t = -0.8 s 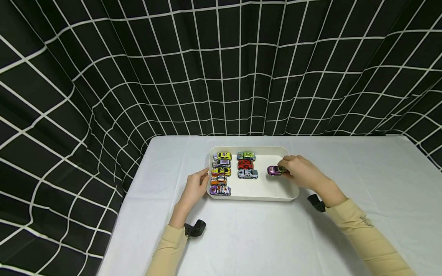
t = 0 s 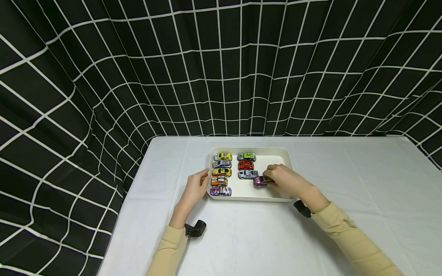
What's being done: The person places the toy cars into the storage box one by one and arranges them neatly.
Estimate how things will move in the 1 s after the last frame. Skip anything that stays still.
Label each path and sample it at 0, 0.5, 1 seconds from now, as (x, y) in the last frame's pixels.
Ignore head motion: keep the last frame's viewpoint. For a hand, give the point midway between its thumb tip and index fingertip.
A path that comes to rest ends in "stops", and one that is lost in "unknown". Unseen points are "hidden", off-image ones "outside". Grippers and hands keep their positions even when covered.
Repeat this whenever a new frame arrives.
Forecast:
purple toy car: (263, 181) (255, 184) (250, 184)
right hand: (271, 183) (264, 185) (259, 186)

